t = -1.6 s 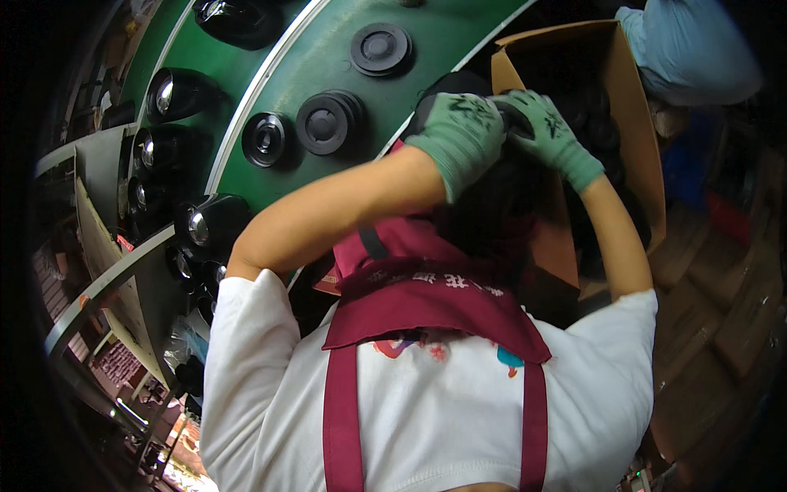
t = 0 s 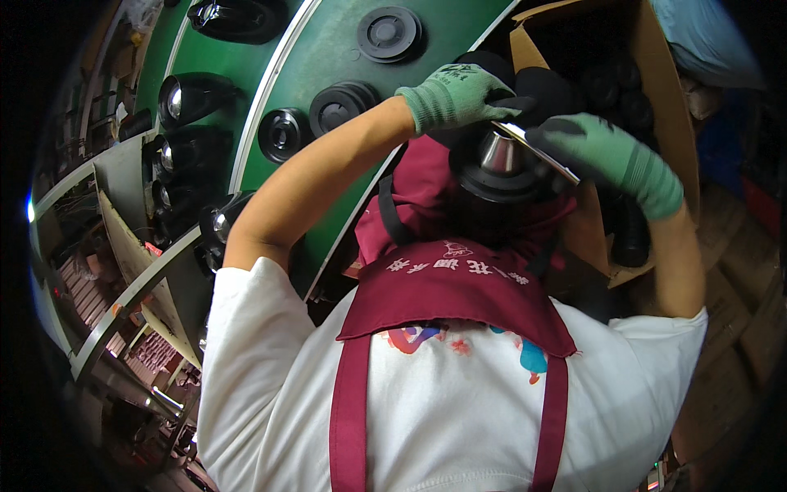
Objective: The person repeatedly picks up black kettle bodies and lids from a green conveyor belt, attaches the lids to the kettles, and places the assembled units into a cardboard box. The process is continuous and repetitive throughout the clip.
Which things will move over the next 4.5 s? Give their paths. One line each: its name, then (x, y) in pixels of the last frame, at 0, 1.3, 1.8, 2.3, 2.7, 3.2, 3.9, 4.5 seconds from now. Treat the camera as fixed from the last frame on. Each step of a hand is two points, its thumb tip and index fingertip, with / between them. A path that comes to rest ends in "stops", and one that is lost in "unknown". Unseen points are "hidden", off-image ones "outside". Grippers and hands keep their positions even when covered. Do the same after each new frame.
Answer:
glossy black kettle body: (498, 184) (510, 183) (283, 44) (232, 28) (242, 32) stops
glossy black kettle body: (194, 98) (194, 98) (194, 98) (194, 98) (200, 87) (356, 135) (359, 226) (354, 192)
metal T-handle wrench: (512, 143) outside outside stops
round black plastic lid: (336, 112) (336, 112) (336, 112) (336, 112) (336, 112) (336, 112) (336, 112) (328, 163)
left hand: (515, 118)/(504, 99) (497, 233)/(514, 165) (232, 74)/(272, 50) (226, 53)/(196, 67) (201, 104)/(193, 104) (296, 243)/(253, 190) (339, 242)/(337, 215) (342, 222)/(337, 195)
right hand: (531, 146)/(528, 155) (477, 19)/(484, 30) (335, 44)/outside (258, 35)/(265, 17) (259, 43)/outside (432, 162)/(427, 75) (399, 151)/(393, 123) (350, 212)/(329, 101)

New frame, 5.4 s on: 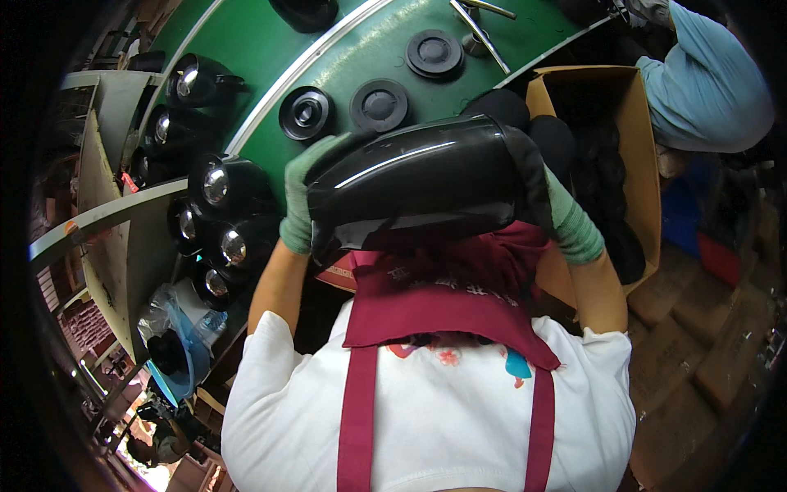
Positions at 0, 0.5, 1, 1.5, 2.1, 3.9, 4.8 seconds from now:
glossy black kettle body: (412, 184) (431, 180) (449, 171) (463, 171) (489, 175) (531, 195) (493, 192)
metal T-handle wrench: (477, 38) (477, 38) (477, 38) (477, 38) (477, 38) (513, 155) (472, 150)
round black plastic lid: (519, 170) (544, 171) (562, 176) (559, 175) (582, 173) (528, 178) (493, 176)
left hand: (356, 171)/(354, 131) (371, 160)/(375, 127) (363, 161)/(377, 142) (408, 157)/(413, 112) (426, 160)/(432, 128) (520, 147)/(520, 130) (528, 170)/(509, 170)
right hand: (505, 181)/(501, 135) (528, 165)/(519, 110) (537, 188)/(547, 131) (549, 164)/(543, 129) (569, 187)/(570, 145) (583, 140)/(574, 124) (485, 100)/(482, 97)

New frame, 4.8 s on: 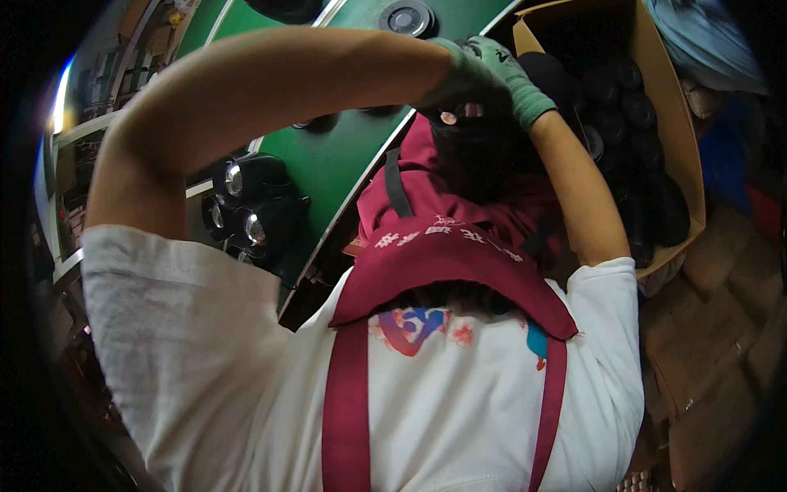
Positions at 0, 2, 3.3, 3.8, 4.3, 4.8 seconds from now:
glossy black kettle body: (473, 141) (269, 28) hidden hidden hidden hidden
glossy black kettle body: (220, 93) (220, 93) (400, 160) (376, 192) (382, 158) (377, 141)
metal T-handle wrench: (470, 108) outside stops
round black plastic lid: (366, 84) (366, 84) (366, 84) (369, 82) (400, 87) (442, 99)
left hand: (503, 111)/(487, 116) (273, 16)/(277, 4) (372, 194)/(354, 135) (352, 212)/(368, 197) (355, 190)/(362, 169) (360, 168)/(358, 141)
right hand: (459, 53)/(461, 52) (282, 25)/(293, 0) (471, 130)/(470, 102) (376, 102)/(349, 61) (403, 102)/(407, 58) (420, 140)/(426, 74)

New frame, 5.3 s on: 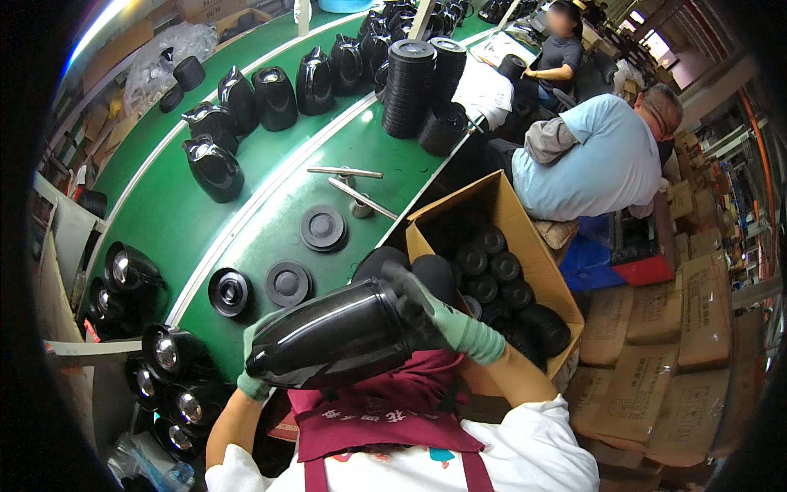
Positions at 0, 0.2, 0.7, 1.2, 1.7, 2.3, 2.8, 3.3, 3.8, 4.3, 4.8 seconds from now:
glossy black kettle body: (332, 335) (330, 320) (330, 327) (337, 334) (343, 333) (399, 328) (402, 335) (403, 331) (407, 339) (423, 328) (396, 346)
metal T-handle wrench: (362, 200) (362, 200) (362, 200) (362, 200) (362, 200) (362, 200) (362, 200) (392, 232) (416, 305) (402, 307) (390, 309)
round black plastic lid: (409, 310) (404, 292) (392, 296) (415, 308) (416, 307) (461, 290) (406, 319) (402, 314) (407, 321) (422, 315) (393, 330)
left hand: (290, 336)/(294, 315) (290, 329)/(293, 310) (310, 341)/(307, 315) (297, 331)/(292, 293) (290, 328)/(302, 318) (337, 342)/(334, 314) (396, 360)/(393, 306) (367, 317)/(364, 265) (418, 299)/(409, 288) (422, 281)/(428, 257) (411, 301)/(393, 300)
right hand: (398, 319)/(384, 279) (399, 314)/(390, 260) (401, 317)/(384, 257) (419, 304)/(404, 273) (422, 304)/(393, 285) (448, 290)/(434, 257) (427, 251)/(431, 234) (409, 244)/(412, 227) (435, 311)/(432, 284) (335, 354)/(337, 292) (388, 273)/(385, 256)

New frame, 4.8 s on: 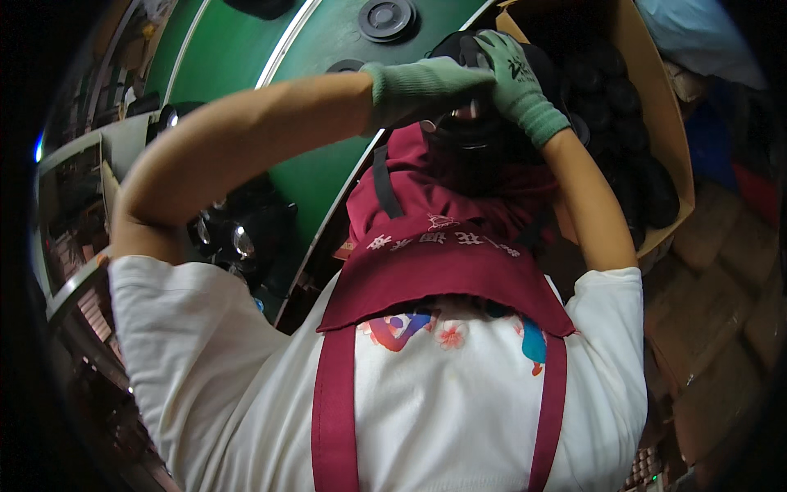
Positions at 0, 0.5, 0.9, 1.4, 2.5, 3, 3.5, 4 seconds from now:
glossy black kettle body: (473, 150) (473, 152) (472, 138) (472, 133) (489, 129) (479, 132) (285, 29) (238, 24)
metal T-handle wrench: (471, 101) (467, 100) (466, 91) (478, 85) outside outside stops
round black plastic lid: (471, 127) (470, 129) (469, 116) (467, 112) (486, 116) (469, 117) hidden hidden
left hand: (497, 89)/(477, 91) (463, 130)/(467, 80) (463, 122)/(479, 84) (492, 69)/(498, 42) (494, 161)/(486, 105) (481, 158)/(461, 115) (220, 59)/(237, 50) (198, 96)/(194, 100)
right hand: (471, 57)/(467, 38) (490, 95)/(499, 85) (487, 126)/(504, 129) (494, 114)/(504, 128) (450, 7)/outside (508, 118)/(508, 103) (331, 26)/(317, 2) (262, 28)/(250, 15)

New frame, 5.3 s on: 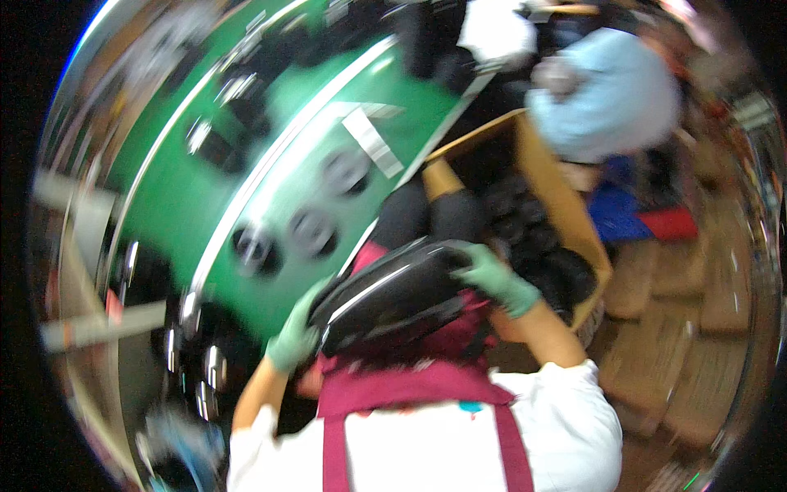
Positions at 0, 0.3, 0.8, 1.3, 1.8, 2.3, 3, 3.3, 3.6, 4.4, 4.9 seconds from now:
glossy black kettle body: (391, 299) (341, 317) (301, 308) (341, 289) (362, 299) (354, 288) (367, 309) (360, 282) (357, 280) (419, 257) (458, 254)
round black plastic lid: (312, 230) (312, 230) (325, 222) (402, 250) (432, 262) (433, 257) (433, 282) (446, 265) (439, 253) hidden hidden
left hand: (343, 326)/(336, 280) (314, 328)/(312, 302) (309, 339)/(299, 318) (317, 317)/(319, 296) (321, 300)/(314, 259) (316, 295)/(314, 267) (324, 298)/(335, 268) (312, 279)/(311, 253) (316, 283)/(316, 253) (379, 265)/(369, 209) (445, 315)/(439, 275)
right hand: (440, 283)/(426, 256) (389, 272)/(382, 260) (320, 229)/(315, 193) (403, 279)/(393, 221) (423, 240)/(399, 234) (425, 281)/(414, 224) (416, 239)/(389, 245) (427, 262)/(432, 214) (432, 255)/(422, 217) (468, 248)/(459, 226) (476, 251)/(475, 216)

